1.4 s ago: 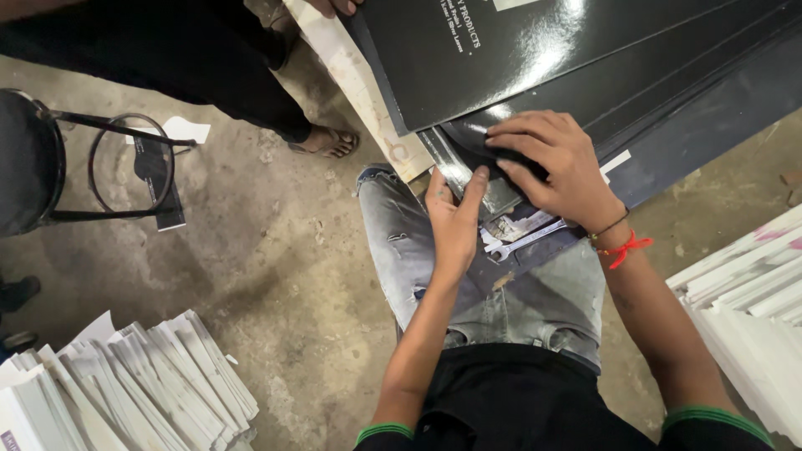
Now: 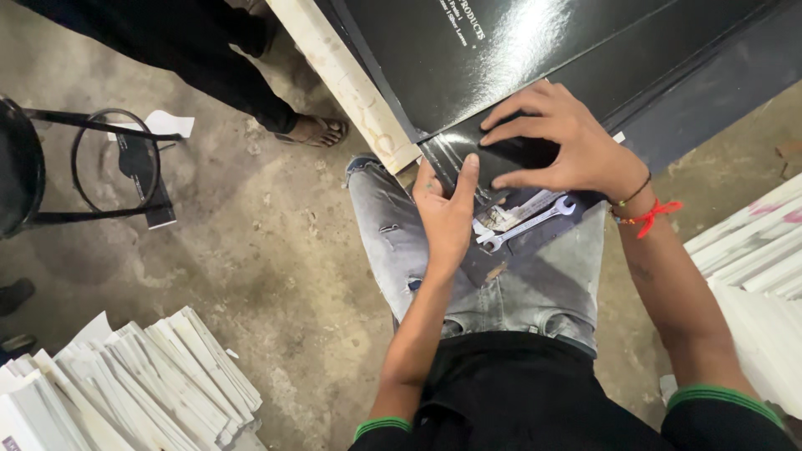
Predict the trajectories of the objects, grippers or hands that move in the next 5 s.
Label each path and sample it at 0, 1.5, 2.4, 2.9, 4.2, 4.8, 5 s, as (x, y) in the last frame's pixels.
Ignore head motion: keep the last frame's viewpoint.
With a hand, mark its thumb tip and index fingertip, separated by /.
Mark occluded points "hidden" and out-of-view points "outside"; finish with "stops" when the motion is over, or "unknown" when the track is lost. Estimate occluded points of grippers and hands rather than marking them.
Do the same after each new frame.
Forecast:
glossy black printed sheet: (614, 81) (572, 51) (523, 49) hidden hidden hidden hidden
glossy black printed sheet: hidden hidden hidden (564, 63) outside outside outside
left hand: (471, 159)/(463, 143) (474, 155)/(466, 144) (474, 164)/(468, 157) (479, 161)/(466, 154) (439, 154)/(449, 146) (428, 154)/(433, 179) (440, 162)/(451, 167)
right hand: (500, 186)/(490, 144) (504, 181)/(504, 148) (489, 150)/(490, 135) (489, 209)/(491, 149) (504, 161)/(502, 146) (522, 126)/(519, 126) (507, 104)/(498, 96)

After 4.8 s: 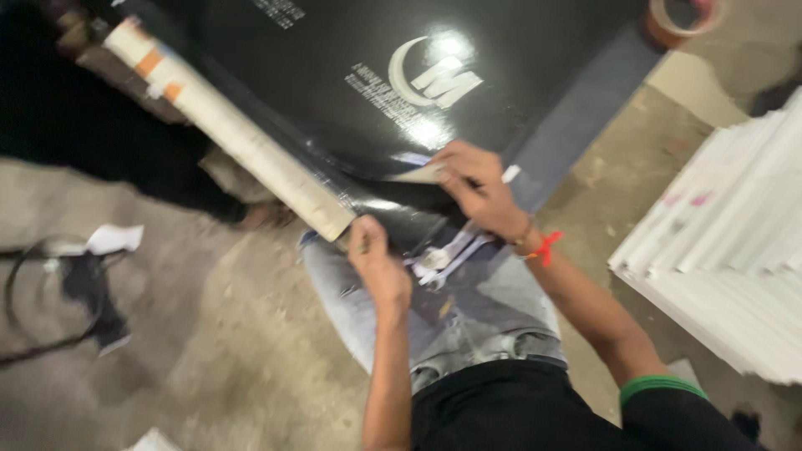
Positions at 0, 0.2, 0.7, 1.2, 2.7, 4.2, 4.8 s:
glossy black printed sheet: (401, 63) (417, 80) (389, 125) (389, 125) hidden hidden hidden
glossy black printed sheet: hidden hidden (486, 141) (472, 154) (375, 58) (392, 22) (374, 34)
left hand: (367, 213)/(377, 234) (380, 217)/(391, 220) (371, 216)/(389, 226) (376, 213)/(392, 226) (385, 217)/(376, 208) (371, 222)/(376, 233) (364, 215)/(372, 231)
right hand: (439, 175)/(437, 175) (417, 161)/(409, 156) (403, 228)/(400, 199) (425, 214)/(414, 209) (358, 213)/(332, 178) (425, 245)/(407, 193) (399, 219)/(411, 216)

